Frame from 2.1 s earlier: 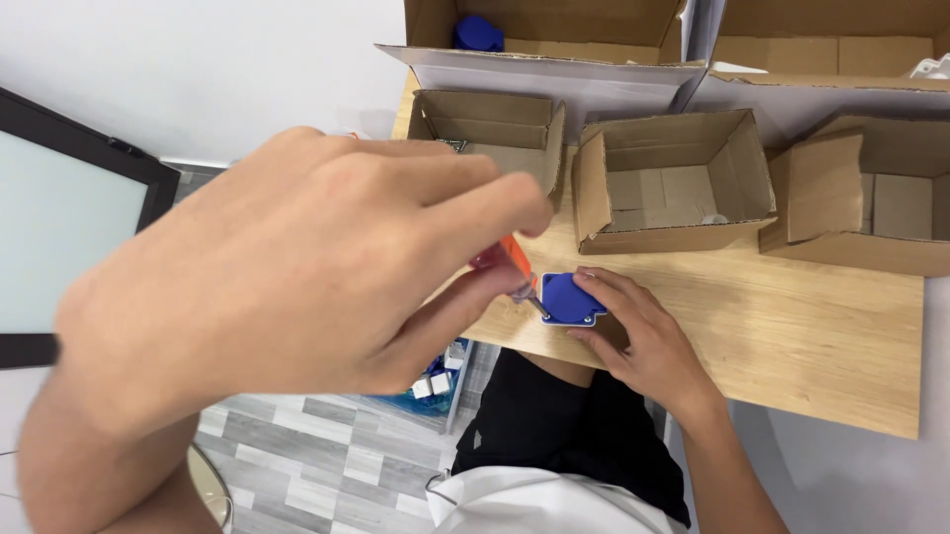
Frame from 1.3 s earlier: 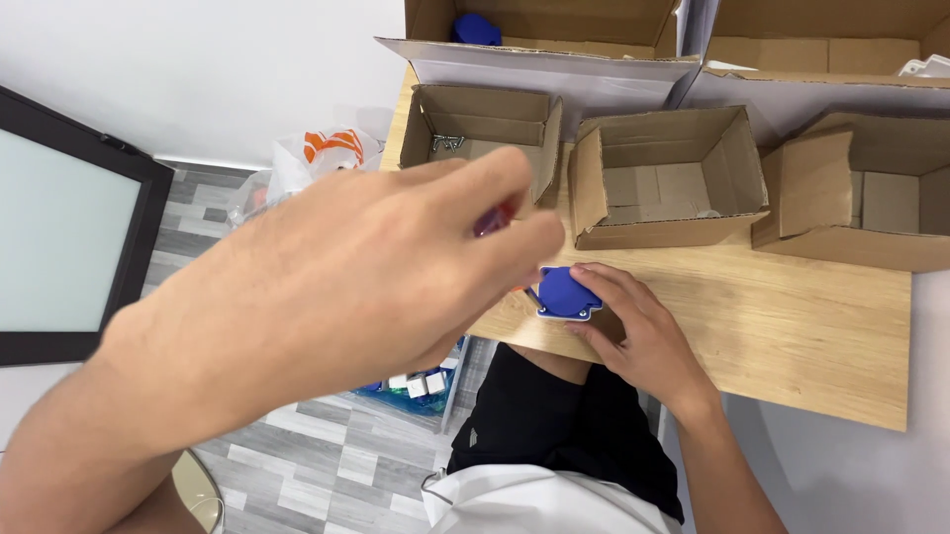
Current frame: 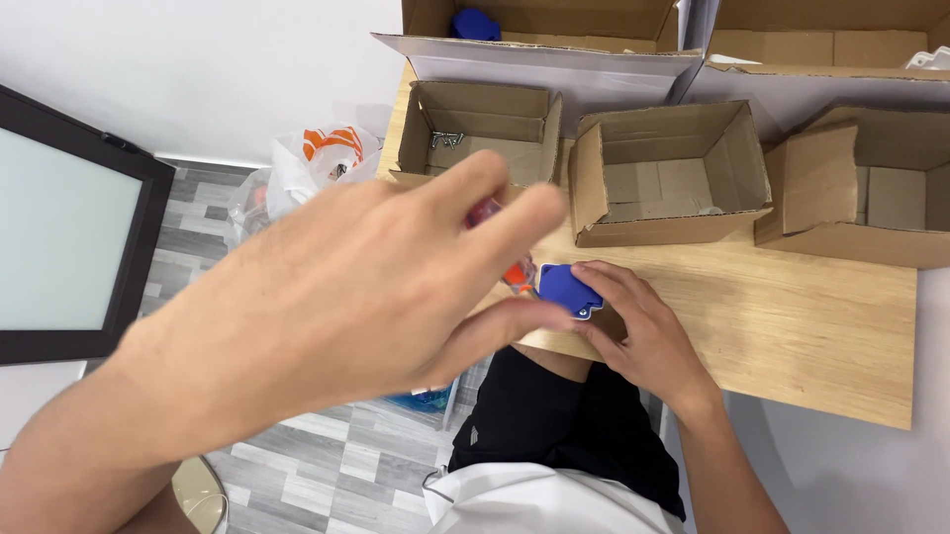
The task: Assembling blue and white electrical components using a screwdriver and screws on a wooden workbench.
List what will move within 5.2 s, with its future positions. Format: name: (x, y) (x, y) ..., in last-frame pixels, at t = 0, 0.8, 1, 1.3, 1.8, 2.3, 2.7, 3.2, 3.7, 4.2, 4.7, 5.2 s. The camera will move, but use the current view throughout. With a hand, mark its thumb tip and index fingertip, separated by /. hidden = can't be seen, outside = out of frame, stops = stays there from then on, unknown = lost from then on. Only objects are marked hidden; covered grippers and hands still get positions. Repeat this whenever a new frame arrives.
orange-handled screwdriver: (505, 252) (502, 249) (511, 254) (523, 262) (523, 258) (523, 253) (528, 246) (534, 274) (531, 279) (528, 285) (533, 287) (537, 289)
blue and white electrical socket: (567, 289) (569, 301) (570, 287) (558, 272) (569, 298) (575, 304) (571, 304) (558, 274) (570, 294) (584, 292) (567, 291) (593, 298)
left hand: (558, 315)/(515, 241) (510, 303)/(539, 280) (574, 297)/(513, 244) (471, 275)/(551, 291) (522, 326)/(568, 265) (454, 257)/(524, 289) (511, 296)/(548, 287) (479, 282)/(566, 298) (584, 324)/(552, 244) (478, 280)/(529, 323) (602, 328)/(541, 237) (487, 279)/(538, 334)

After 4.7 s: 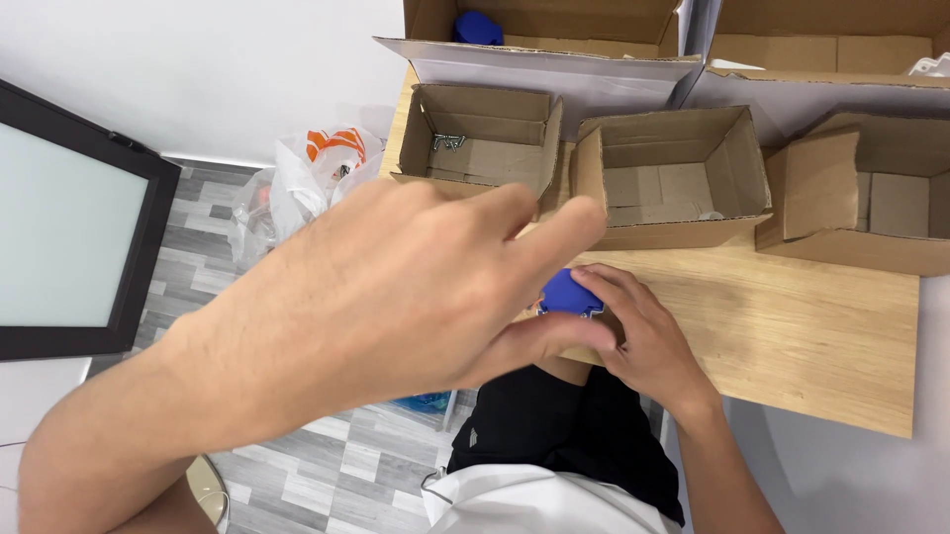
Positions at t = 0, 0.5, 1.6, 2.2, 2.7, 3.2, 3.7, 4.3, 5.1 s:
orange-handled screwdriver: (532, 291) (537, 293) (526, 247) (531, 272) (508, 258) (535, 265) (468, 274) (530, 236) (483, 255)
blue and white electrical socket: (568, 294) (594, 301) (570, 303) (562, 277) (567, 298) (570, 297) (574, 295) (570, 308) (567, 296)
left hand: (601, 332)/(540, 241) (487, 283)/(537, 338) (589, 368)/(560, 271) (457, 288)/(540, 320) (521, 285)/(542, 209) (626, 276)/(568, 293) (519, 287)/(502, 209) (583, 241)/(554, 281) (448, 224)/(519, 213)
right hand: (586, 323)/(576, 273) (591, 328)/(580, 280) (577, 327)/(578, 275) (575, 326)/(574, 276) (571, 328)/(572, 272) (581, 322)/(580, 280) (568, 330)/(577, 276) stops

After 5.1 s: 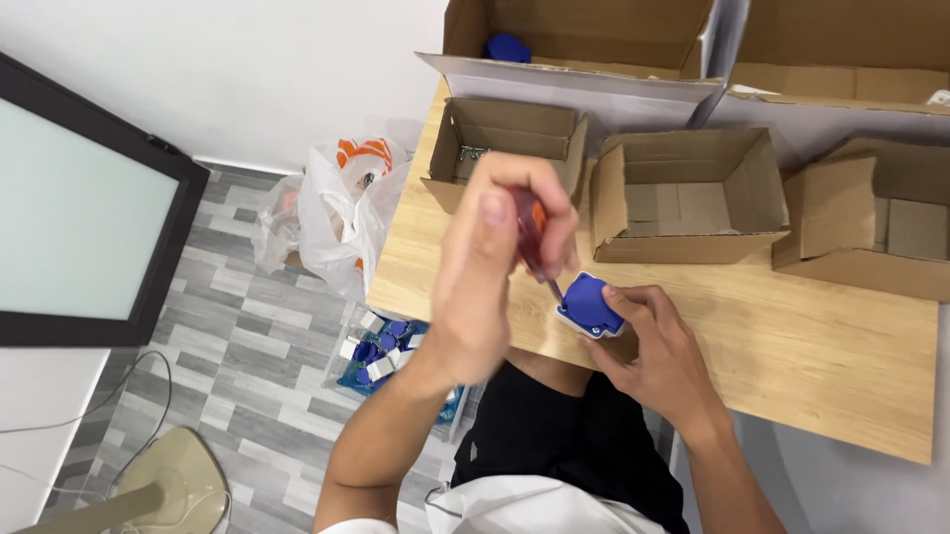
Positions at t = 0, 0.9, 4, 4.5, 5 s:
orange-handled screwdriver: (533, 240) (599, 236) (447, 90) (371, 129) (380, 129)
blue and white electrical socket: (589, 304) (593, 317) (582, 375) (582, 308) (583, 309)
small silver screw: hidden hidden (517, 66) (501, 93) (497, 112)
left hand: (508, 206)/(564, 207) (642, 265)/(621, 292) (471, 127)/(423, 58) (393, 157)/(278, 111) (408, 147)/(311, 114)
right hand: (590, 341)/(607, 289) (587, 349)/(609, 304) (598, 375)/(602, 356) (588, 351)/(597, 287) (583, 348)/(599, 292)

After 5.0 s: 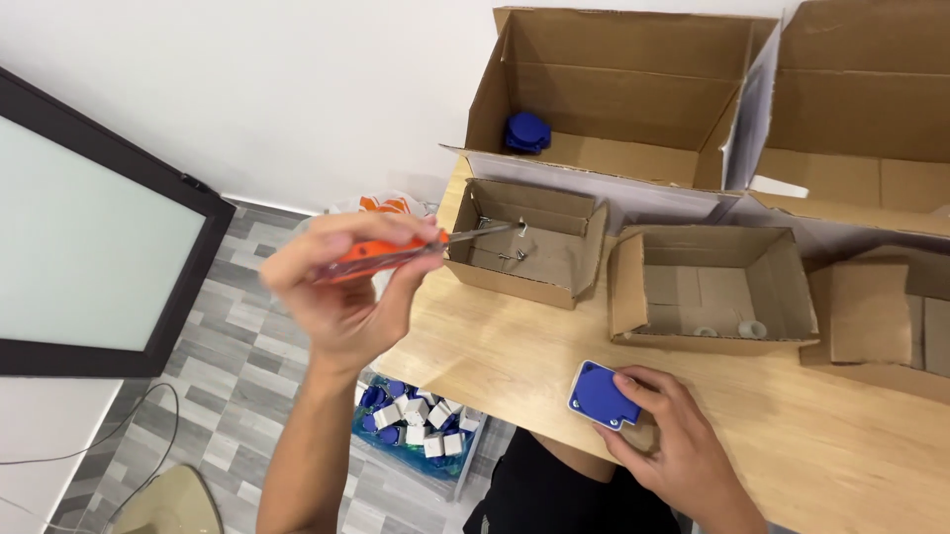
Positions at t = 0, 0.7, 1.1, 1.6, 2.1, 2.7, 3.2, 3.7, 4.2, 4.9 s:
orange-handled screwdriver: (408, 249) (391, 268) (450, 350) (494, 390) (472, 394) (474, 388) (467, 401) (413, 382) (333, 365) (522, 353)
blue and white electrical socket: (603, 395) (606, 397) (604, 400) (604, 400) (604, 400) (604, 400) (604, 400) (604, 400) (617, 413) (616, 413)
small silver screw: (522, 227) (557, 256) (653, 380) (673, 411) (667, 439) (654, 435) (652, 443) (600, 394) (542, 390) hidden
left hand: (433, 257)/(344, 247) (388, 262)/(273, 263) (435, 353)/(334, 324) (488, 400)/(401, 359) (439, 391)/(382, 353) (448, 382)/(390, 350) (456, 417)/(378, 351) (399, 385)/(301, 350) (369, 372)/(206, 338) (568, 408)/(499, 309)
right hand: (602, 435)/(619, 380) (601, 437)/(622, 369) (656, 422)/(684, 372) (670, 426)/(678, 408) (673, 454)/(682, 449) (651, 447)/(660, 443) (646, 454)/(654, 449) (591, 435)/(627, 386) (613, 444)/(621, 393) (612, 445)/(620, 394)

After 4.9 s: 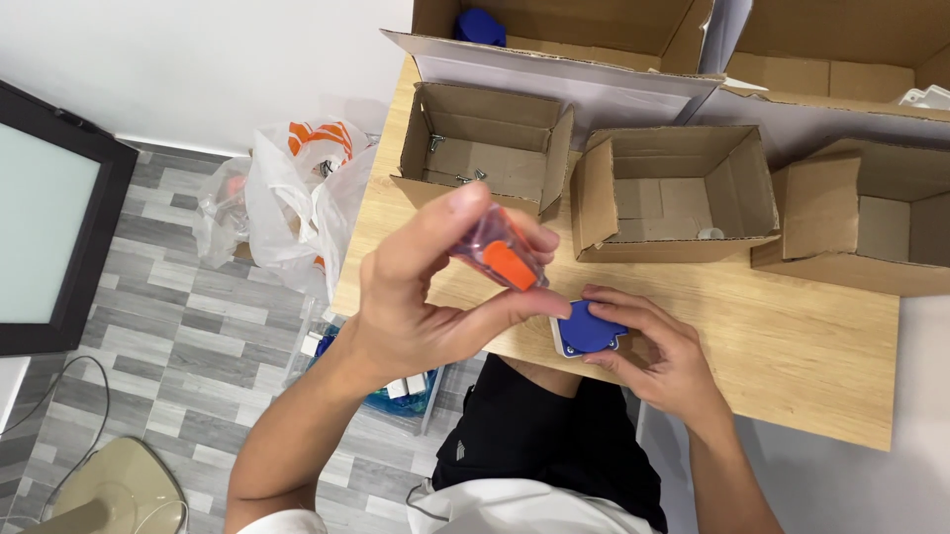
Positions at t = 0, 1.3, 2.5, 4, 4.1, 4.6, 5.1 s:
orange-handled screwdriver: (505, 255) (623, 287) (688, 246) (602, 230) (603, 252) (612, 233) (600, 242)
left hand: (553, 316)/(480, 195) (655, 313)/(673, 280) (719, 277)/(756, 188) (670, 261)/(714, 193) (660, 269)/(707, 205) (616, 263)/(677, 211) (647, 244)/(669, 189)
right hand: (584, 359)/(592, 308) (590, 356)/(610, 309) (607, 348)/(648, 360) (619, 343)/(641, 359) (612, 338)/(636, 352) (614, 346)/(640, 355) (593, 355)/(598, 314)

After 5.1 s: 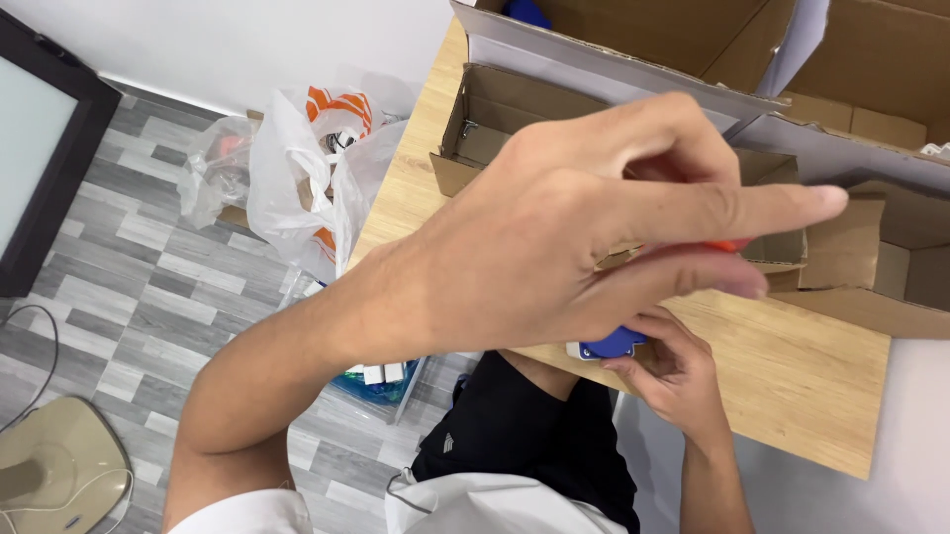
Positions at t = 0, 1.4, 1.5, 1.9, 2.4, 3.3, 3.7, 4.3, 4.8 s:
orange-handled screwdriver: (712, 246) (698, 253) (699, 246) (715, 241) (710, 243) (719, 256) (687, 240) (708, 269) (709, 255)
left hand: (757, 254)/(818, 201) (751, 291)/(810, 201) (745, 265)/(812, 189) (679, 240)/(817, 190) (738, 274)/(808, 179) (670, 245)/(816, 223) (732, 302)/(778, 172) (673, 253)/(805, 241) (719, 267)/(801, 203)

